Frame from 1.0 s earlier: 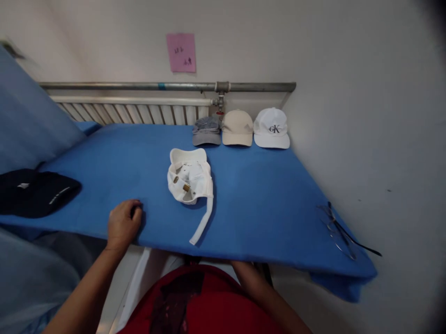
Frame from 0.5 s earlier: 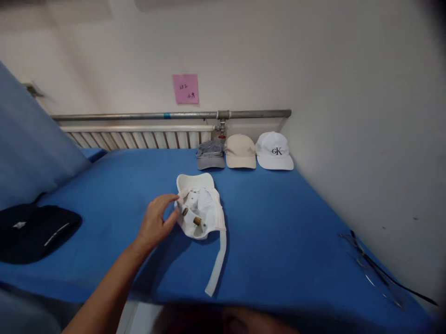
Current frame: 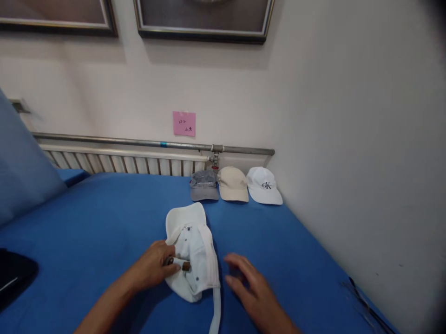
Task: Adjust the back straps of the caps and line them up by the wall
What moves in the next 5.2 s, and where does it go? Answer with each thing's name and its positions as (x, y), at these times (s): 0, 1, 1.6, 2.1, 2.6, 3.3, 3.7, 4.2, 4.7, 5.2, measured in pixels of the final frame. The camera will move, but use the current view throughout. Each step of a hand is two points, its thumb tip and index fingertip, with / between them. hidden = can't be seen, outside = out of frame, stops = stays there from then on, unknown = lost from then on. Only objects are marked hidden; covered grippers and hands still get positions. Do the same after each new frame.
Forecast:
white cap with polo logo and brass buckle: (191, 252) (177, 224) (160, 222) (160, 230) (165, 232) (164, 233) (164, 236) stops
left hand: (177, 266)/(175, 268) (168, 219)/(163, 225) (146, 212)/(147, 215) (144, 219)/(144, 220) (162, 230)/(163, 231) (160, 225)/(163, 233) (156, 223)/(157, 222) (157, 222)/(156, 222) (159, 221)/(158, 223) (161, 221)/(159, 222)
right hand: (229, 278)/(221, 267) (190, 214)/(191, 207) (181, 220)/(181, 209) (169, 235)/(165, 227) (171, 217)/(167, 212) (171, 208)/(168, 204) (168, 216)/(171, 217) (166, 223)/(168, 224) (164, 227)/(167, 227) (165, 228)/(167, 227)

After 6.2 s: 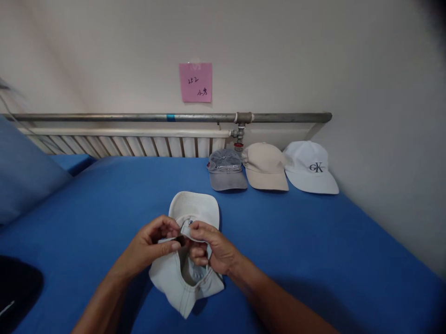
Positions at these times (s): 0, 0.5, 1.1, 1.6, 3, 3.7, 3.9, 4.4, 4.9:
left hand: (180, 244)/(177, 233) (180, 242)/(174, 240) (188, 250)/(183, 243) (175, 231)/(175, 225) (177, 238)/(179, 229) (176, 242)/(180, 233) (177, 245)/(181, 235) (176, 247)/(178, 235) (177, 249)/(183, 238)
right hand: (187, 235)/(192, 234) (186, 235)/(187, 234) (185, 234)/(187, 234) (189, 228)/(194, 229) (183, 241)/(189, 239) (183, 246)/(188, 240) (181, 246)/(187, 243) (180, 248)/(186, 243) (181, 249)/(188, 246)

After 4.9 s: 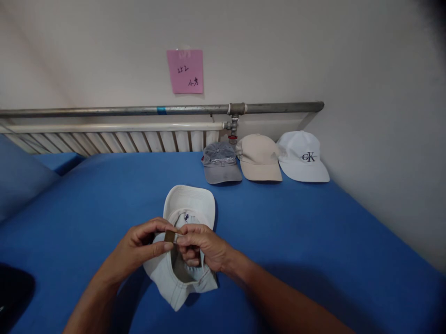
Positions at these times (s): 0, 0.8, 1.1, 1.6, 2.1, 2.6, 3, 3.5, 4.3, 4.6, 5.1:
left hand: (172, 244)/(178, 233) (166, 239)/(165, 239) (168, 238)/(168, 238) (168, 236)/(168, 234) (169, 238)/(166, 238) (172, 246)/(169, 234) (173, 244)/(172, 232) (175, 244)/(174, 231) stops

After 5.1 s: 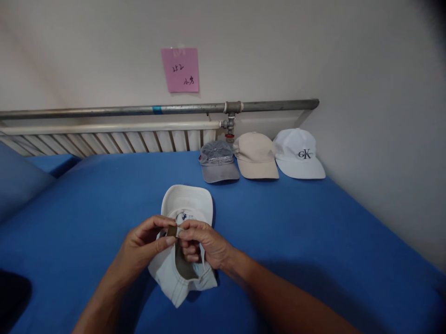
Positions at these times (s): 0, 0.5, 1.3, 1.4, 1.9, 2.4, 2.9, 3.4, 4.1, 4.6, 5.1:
white cap with polo logo and brass buckle: (183, 247) (183, 248) (183, 250) (182, 250) (183, 249) (182, 251) (177, 267) (180, 280) (184, 275) stops
left hand: (172, 237)/(171, 227) (175, 239)/(174, 230) (177, 245)/(178, 234) (176, 247)/(177, 235) (172, 242)/(175, 232) (167, 243)/(157, 256) (165, 271)/(154, 279) (183, 286)/(170, 285) (187, 294)/(172, 296) (183, 300)/(170, 299) (187, 300)/(174, 295)
right hand: (178, 238)/(184, 234) (180, 236)/(183, 231) (183, 245)/(184, 230) (182, 246)/(183, 232) (179, 245)/(184, 231) (183, 262)/(176, 240) (208, 277)/(207, 256) (183, 301)/(176, 288) (200, 299)/(189, 293) (192, 311)/(190, 297) (193, 303)/(200, 305)

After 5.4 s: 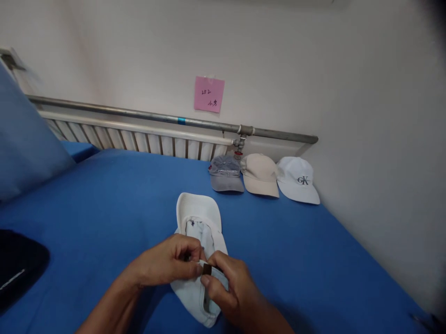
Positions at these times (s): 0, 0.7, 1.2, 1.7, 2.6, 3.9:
white cap with polo logo and brass buckle: (199, 257) (203, 260) (201, 261) (201, 260) (201, 260) (203, 268)
left hand: (205, 271)/(192, 269) (204, 275)/(196, 273) (209, 272)/(208, 272) (211, 270)/(203, 273) (208, 266)/(199, 274) (191, 279)/(190, 274)
right hand: (206, 278)/(212, 281) (208, 283)/(219, 286) (211, 273)/(220, 284) (209, 272)/(220, 283) (207, 277)/(214, 286) (228, 300)/(225, 294)

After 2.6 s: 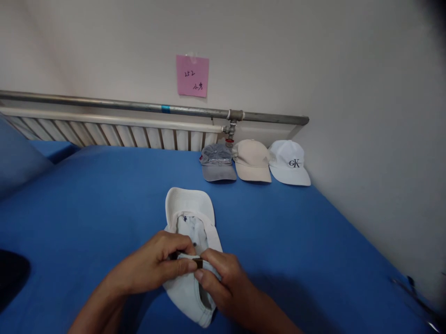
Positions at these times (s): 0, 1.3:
white cap with polo logo and brass buckle: (192, 255) (192, 265)
left hand: (198, 262)/(189, 270) (178, 279)/(180, 271)
right hand: (198, 272)/(205, 280) (217, 296)/(215, 289)

